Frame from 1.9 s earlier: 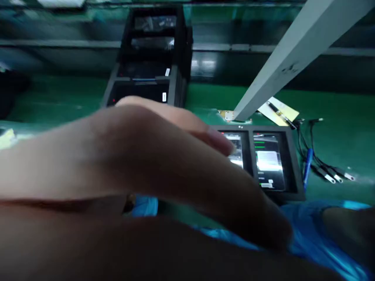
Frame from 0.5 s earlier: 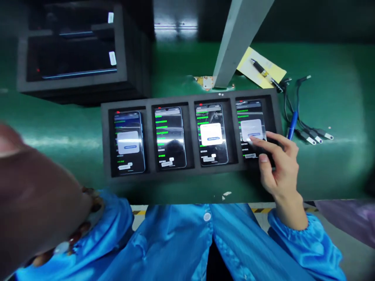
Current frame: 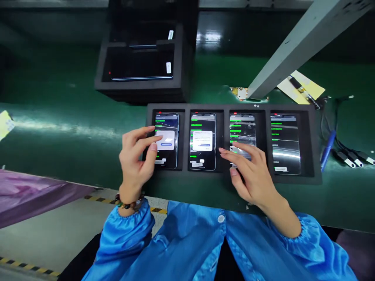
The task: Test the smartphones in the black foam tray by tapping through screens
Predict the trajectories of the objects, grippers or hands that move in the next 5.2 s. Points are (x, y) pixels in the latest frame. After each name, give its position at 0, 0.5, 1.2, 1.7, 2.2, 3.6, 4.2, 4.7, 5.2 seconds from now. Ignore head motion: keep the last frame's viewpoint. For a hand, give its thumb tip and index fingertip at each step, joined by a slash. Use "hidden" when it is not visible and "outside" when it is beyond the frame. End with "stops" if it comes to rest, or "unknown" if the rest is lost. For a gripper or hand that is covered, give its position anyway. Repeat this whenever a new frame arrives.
left hand: (154, 145)/(161, 139) (159, 156)/(168, 147) (153, 140)/(159, 131) (175, 145)/(184, 135) (197, 141)/(206, 132) (148, 161)/(159, 150) (146, 155)/(156, 140) (154, 138)/(159, 124) (155, 139)/(164, 130)
right hand: (235, 169)/(223, 155) (266, 166)/(258, 148) (313, 155)/(302, 140) (310, 153)/(295, 140) (305, 164)/(291, 154) (283, 162)/(271, 146) (311, 159)/(300, 143) (315, 155)/(303, 141) (317, 157)/(300, 146)

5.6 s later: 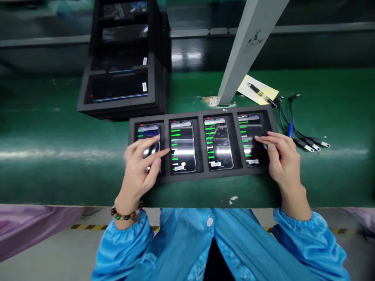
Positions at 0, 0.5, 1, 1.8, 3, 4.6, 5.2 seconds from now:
black foam tray with four phones: (200, 144) (200, 144) (200, 144) (200, 144) (198, 147) hidden outside
left hand: (158, 157)/(168, 150) (172, 149)/(180, 140) (206, 150)/(214, 143) (123, 166)/(134, 156) (122, 160)/(127, 146) (174, 139)/(186, 142) (169, 141)/(178, 142)
right hand: (271, 146)/(259, 139) (275, 151)/(263, 143) (272, 155)/(261, 148) (210, 170)/(195, 164) (273, 143)/(274, 129) unknown

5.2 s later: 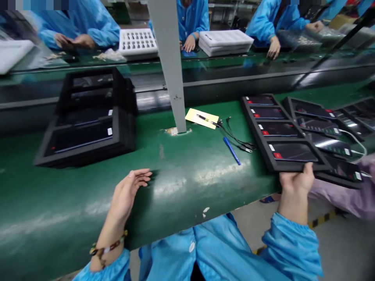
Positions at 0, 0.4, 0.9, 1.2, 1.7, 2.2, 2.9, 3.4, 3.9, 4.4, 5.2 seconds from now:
black foam tray with four phones: (278, 129) (241, 134) stops
black foam tray with four slots: (87, 105) (86, 109) (89, 121) (80, 140) (82, 235) (147, 188) (153, 179) stops
blue-edged smartphone: (82, 137) (86, 136) (110, 145) (111, 168) outside (98, 203) (109, 196) (101, 205) (101, 205) (101, 205) (107, 199)
blue-edged smartphone: (86, 116) (86, 117) (97, 128) (94, 146) (76, 257) (139, 190) (145, 185) (146, 183) (142, 190) (145, 191) (143, 195)
blue-edged smartphone: (90, 97) (90, 99) (85, 110) (79, 127) (120, 199) (172, 179) (177, 173) (177, 173) (175, 171) (179, 177) (179, 177)
blue-edged smartphone: (93, 80) (92, 82) (80, 94) (69, 110) (149, 162) (205, 168) (206, 162) (206, 166) stops
left hand: (135, 172)/(147, 172) (33, 162)/(41, 161) (79, 172)/(72, 179) (84, 200)/(75, 205) outside (91, 186)/(82, 176) (124, 188)/(113, 176) (153, 181)/(144, 169) (150, 183)/(149, 172) (152, 184)/(146, 171) (120, 195)/(105, 187)

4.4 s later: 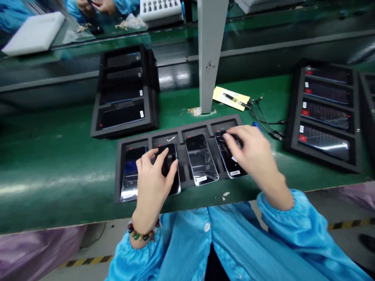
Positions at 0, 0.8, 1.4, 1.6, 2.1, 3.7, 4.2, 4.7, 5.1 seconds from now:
blue-edged smartphone: (133, 173) (136, 170) (134, 173) (135, 174) (147, 172) stops
blue-edged smartphone: (168, 168) (167, 171) (167, 171) (167, 171) (168, 169) (179, 165) stops
blue-edged smartphone: (201, 159) (201, 159) (196, 159) (195, 160) (188, 159) stops
blue-edged smartphone: (232, 153) (230, 152) (229, 155) (229, 155) (226, 155) (212, 151) stops
blue pen: (257, 126) (257, 126) (257, 126) (257, 126) (257, 126) (256, 133) (267, 133) (237, 146) (203, 170)
left hand: (175, 162)/(170, 150) (146, 168)/(133, 160) (146, 167)/(136, 159) (145, 167)/(136, 160) (177, 159)/(175, 148) (124, 176)/(131, 173) (118, 169)/(124, 159) (129, 173)/(134, 159) (149, 185)/(141, 164)
right hand: (222, 142)/(222, 139) (222, 159)/(231, 143) (191, 172)/(200, 152) (190, 173)/(196, 157) (213, 164)/(218, 145) (260, 136)/(266, 139) (267, 137)/(267, 132) (238, 155)/(238, 148) (216, 172)/(212, 167)

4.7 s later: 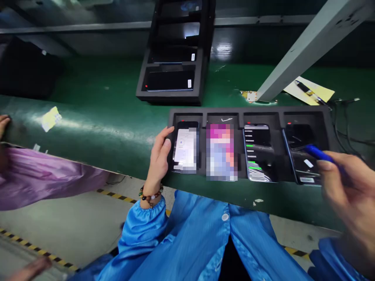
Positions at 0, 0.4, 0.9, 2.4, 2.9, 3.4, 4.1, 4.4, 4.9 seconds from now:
blue pen: (325, 158) (268, 172) (260, 175) (231, 188) (232, 188) (233, 188) (232, 188) (222, 193) (245, 173)
left hand: (169, 143)/(173, 130) (185, 161)/(181, 138) (183, 157)/(179, 135) (177, 170)/(179, 160) (177, 173)/(184, 164) (176, 166)/(180, 156) (178, 156)/(183, 145) (205, 203)/(204, 181) (164, 156)/(166, 155)
right hand: (308, 167)/(306, 157) (269, 177)/(264, 168) (260, 180)/(254, 169) (230, 191)/(235, 188) (231, 190)/(233, 187) (232, 190)/(233, 186) (232, 191)/(232, 186) (219, 195)/(226, 194) (242, 180)/(241, 160)

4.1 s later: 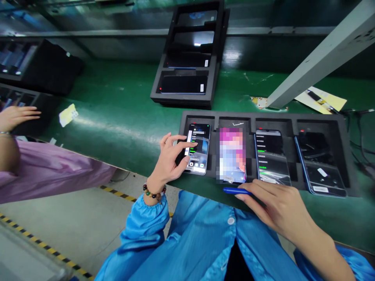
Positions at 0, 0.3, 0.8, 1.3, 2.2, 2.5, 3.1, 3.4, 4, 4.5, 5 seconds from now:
blue pen: (243, 191) (233, 196) (262, 176) (227, 189) (216, 188) (217, 189) (220, 187) (269, 192) (277, 203) (280, 204) (334, 207)
blue pen cap: hidden hidden (179, 152) (199, 103) (193, 106) (193, 106) (194, 106) (193, 105) stops
left hand: (189, 157)/(194, 146) (216, 204)/(215, 183) (177, 155)/(178, 155) (195, 104)/(196, 112) (190, 109)/(191, 116) (191, 109)/(191, 116) (190, 107)/(191, 116) (190, 106)/(191, 114) (190, 108)/(190, 112) (190, 107)/(192, 111) (192, 108)/(191, 109)
right hand: (242, 195)/(241, 190) (230, 198)/(236, 198) (254, 184)/(253, 164) (214, 176)/(215, 176) (201, 174)/(209, 182) (202, 175)/(210, 184) (203, 174)/(213, 183) (242, 171)/(256, 187) (250, 181)/(264, 199) (251, 180)/(267, 200) (304, 177)/(321, 206)

